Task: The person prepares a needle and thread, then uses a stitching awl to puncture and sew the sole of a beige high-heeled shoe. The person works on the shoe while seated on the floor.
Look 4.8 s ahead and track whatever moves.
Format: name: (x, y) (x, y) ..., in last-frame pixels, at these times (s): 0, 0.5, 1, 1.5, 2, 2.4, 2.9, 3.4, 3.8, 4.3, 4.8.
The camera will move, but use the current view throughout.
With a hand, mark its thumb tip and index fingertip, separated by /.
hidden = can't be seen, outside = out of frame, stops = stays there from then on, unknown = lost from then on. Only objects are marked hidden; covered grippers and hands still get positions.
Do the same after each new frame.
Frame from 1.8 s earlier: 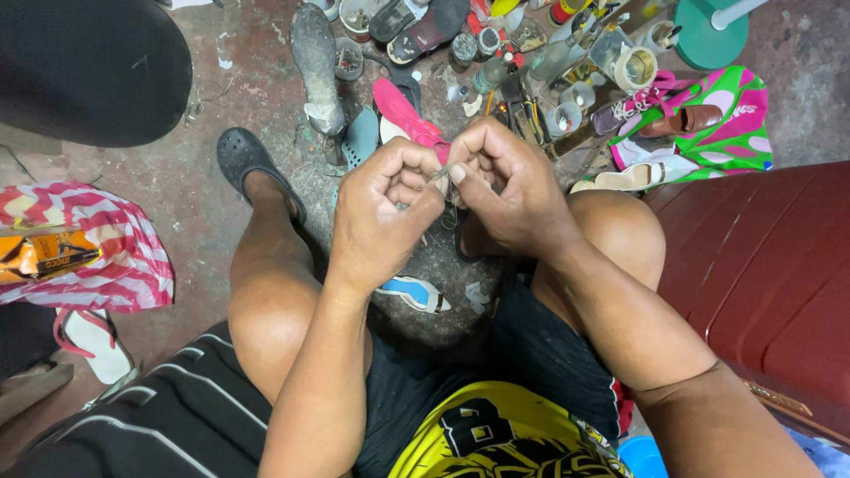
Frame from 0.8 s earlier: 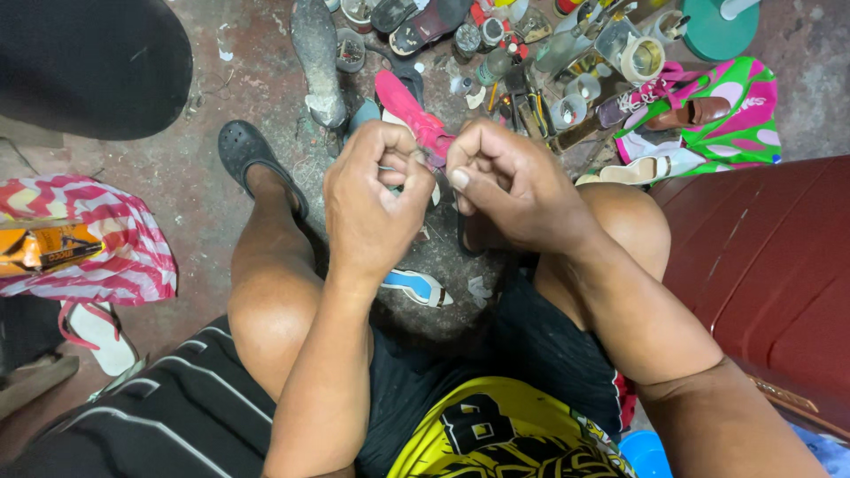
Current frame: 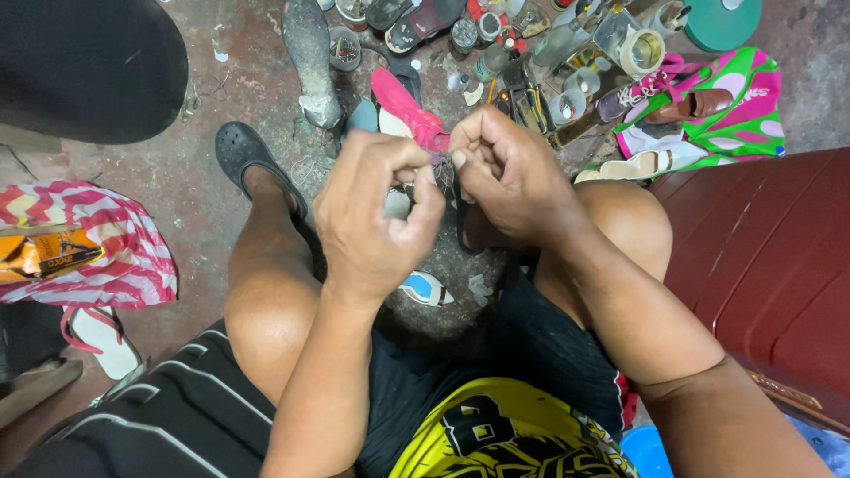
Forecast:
thin sewing thread: (444, 165) (444, 173) (442, 178) (441, 162) (441, 167) (437, 170) (441, 157) (439, 168) (449, 153) (431, 137) (428, 140)
left hand: (428, 163)/(418, 148) (435, 170)/(425, 160) (433, 173)/(423, 169) (428, 166)/(420, 159) (427, 167)/(417, 158) (436, 172)/(424, 162) (435, 168)/(428, 148) (430, 168)/(428, 158) (437, 164)/(427, 148) (420, 140)/(412, 131) (423, 155)/(403, 132)
right hand: (453, 161)/(455, 156) (450, 164)/(456, 155) (447, 176)/(457, 165) (458, 159)/(464, 147) (458, 172)/(461, 167) (446, 179)/(447, 171) (453, 162)/(446, 161) (448, 169)/(451, 155) (455, 151)/(460, 146) (442, 134)/(449, 125) (440, 136)/(448, 129)

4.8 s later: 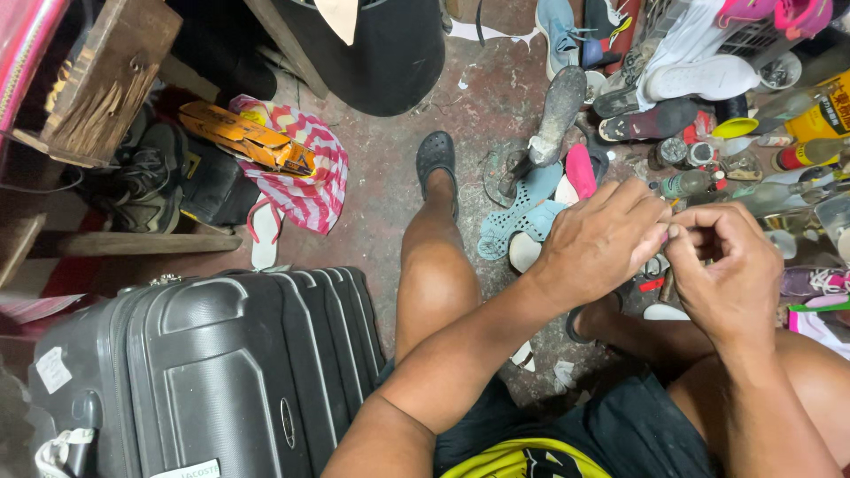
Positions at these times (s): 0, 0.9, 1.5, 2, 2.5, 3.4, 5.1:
thin sewing thread: (668, 228) (676, 235) (675, 248) (697, 241) (687, 246) (621, 200) (664, 181)
left hand: (665, 237)/(661, 212) (664, 246)/(670, 224) (665, 236)/(662, 221) (687, 238)/(686, 226) (676, 238)/(673, 236) (400, 181)/(407, 171) (383, 246)/(395, 221)
right hand: (675, 231)/(684, 228) (675, 240)/(678, 236) (688, 248)/(688, 250) (707, 247)/(705, 250) (690, 262)/(695, 241) outside (825, 349)/(826, 357)

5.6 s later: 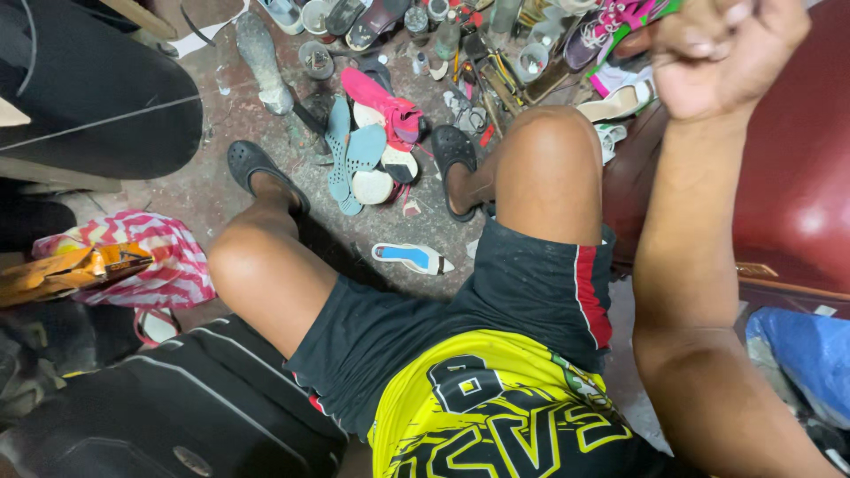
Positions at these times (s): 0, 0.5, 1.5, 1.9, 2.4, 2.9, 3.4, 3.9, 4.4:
thin sewing thread: (186, 101) (466, 176) (503, 107) (431, 116) (253, 144) (248, 191) (406, 169) (415, 157) (251, 154)
right hand: outside/(743, 17) (449, 84)/(441, 110) (524, 76)/(524, 84) (460, 101)/(452, 103) (414, 153)/(411, 149) (426, 115)/(438, 130) (436, 135)/(445, 146) (454, 84)/(454, 102) (516, 14)/(510, 52)

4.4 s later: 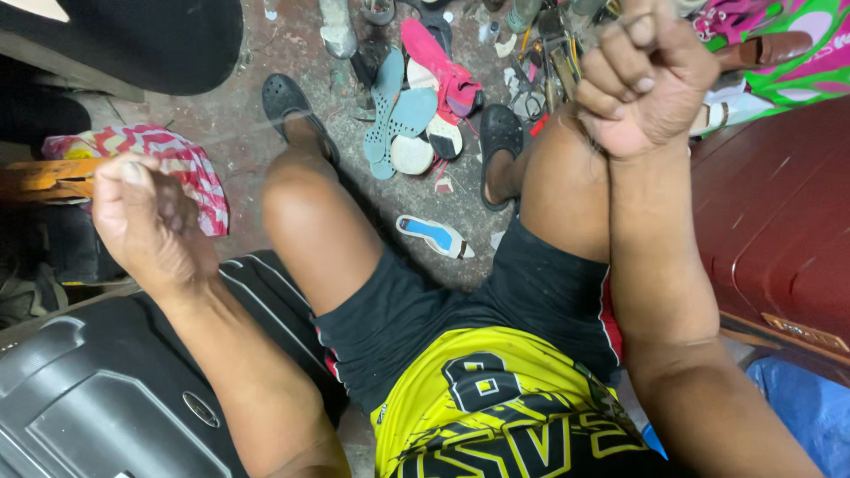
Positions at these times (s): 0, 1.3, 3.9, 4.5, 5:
thin sewing thread: (332, 106) (319, 183) (477, 198) (494, 182) (634, 196)
left hand: (125, 171)/(148, 181) outside/(8, 246) unknown
right hand: (676, 6)/(652, 50) (695, 144)/(678, 162) outside outside outside

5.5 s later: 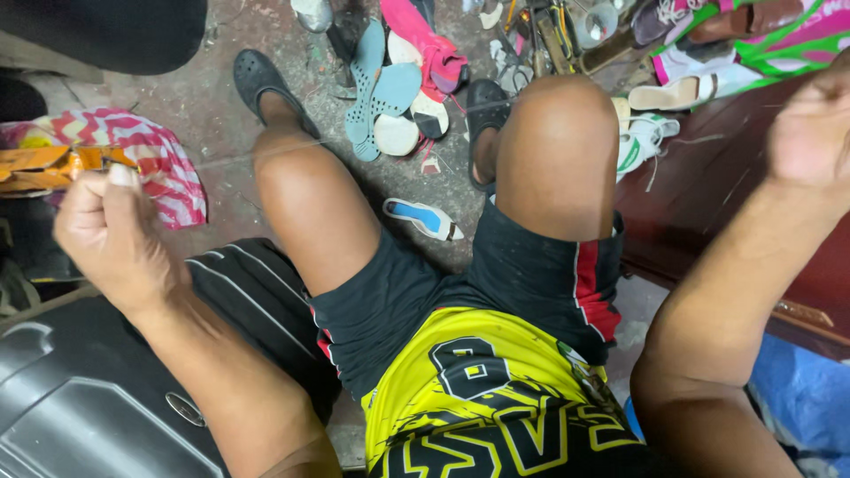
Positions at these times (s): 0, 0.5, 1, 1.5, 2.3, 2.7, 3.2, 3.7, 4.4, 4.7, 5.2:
thin sewing thread: (452, 114) (597, 148) (450, 168) (349, 220) hidden hidden hidden hidden (233, 141) (233, 141) hidden
beige high-heeled shoe: (424, 219) (424, 219) (424, 219) (424, 219) (391, 200) (384, 203) (316, 43) (333, 140) (329, 138) (330, 137) (324, 133)
left hand: (119, 188)/(129, 223) (419, 189)/(372, 120) (281, 168)/(287, 180) (157, 216)/(168, 230) (243, 177)/(245, 194) (240, 156)/(236, 171) (239, 163)/(232, 165) (329, 170)/(343, 127) (329, 181)/(342, 129) (329, 185)/(343, 133) (330, 179)/(330, 128)
right hand: outside (635, 135)/(619, 167) (620, 165)/(621, 186) (520, 181)/(529, 182) (376, 217)/(384, 172) (362, 209)/(363, 179) (413, 128)/(428, 80) (416, 221)/(426, 201) (391, 228)/(397, 208) (389, 232)/(394, 210) (380, 245)/(378, 209)

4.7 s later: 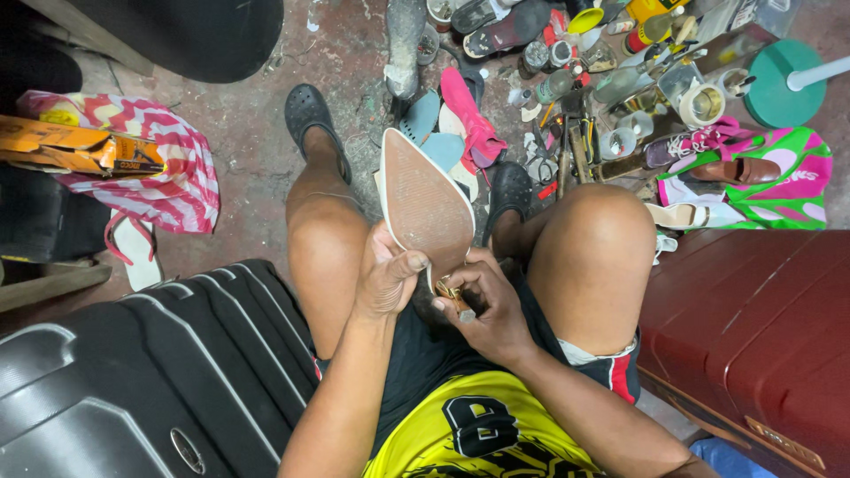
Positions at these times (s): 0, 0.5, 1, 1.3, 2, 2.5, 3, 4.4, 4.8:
beige high-heeled shoe: (428, 215) (410, 209) (388, 209) (398, 208) (363, 224) (353, 235) (399, 227) (472, 299) (515, 271)
stitching awl: hidden hidden hidden hidden hidden hidden hidden (529, 318) (595, 282)
left hand: (421, 260)/(431, 209) (413, 249)/(414, 199) (390, 237)/(395, 213) (404, 226)/(405, 193) (396, 137)/(385, 129) (400, 78)/(384, 83) (415, 126)/(406, 121) (474, 365)/(465, 312) (385, 301)/(387, 278)
right hand: (440, 303)/(451, 285) (434, 315)/(442, 283) (552, 302)/(575, 258) (594, 260)/(603, 201) (611, 38)/(612, 42) unknown

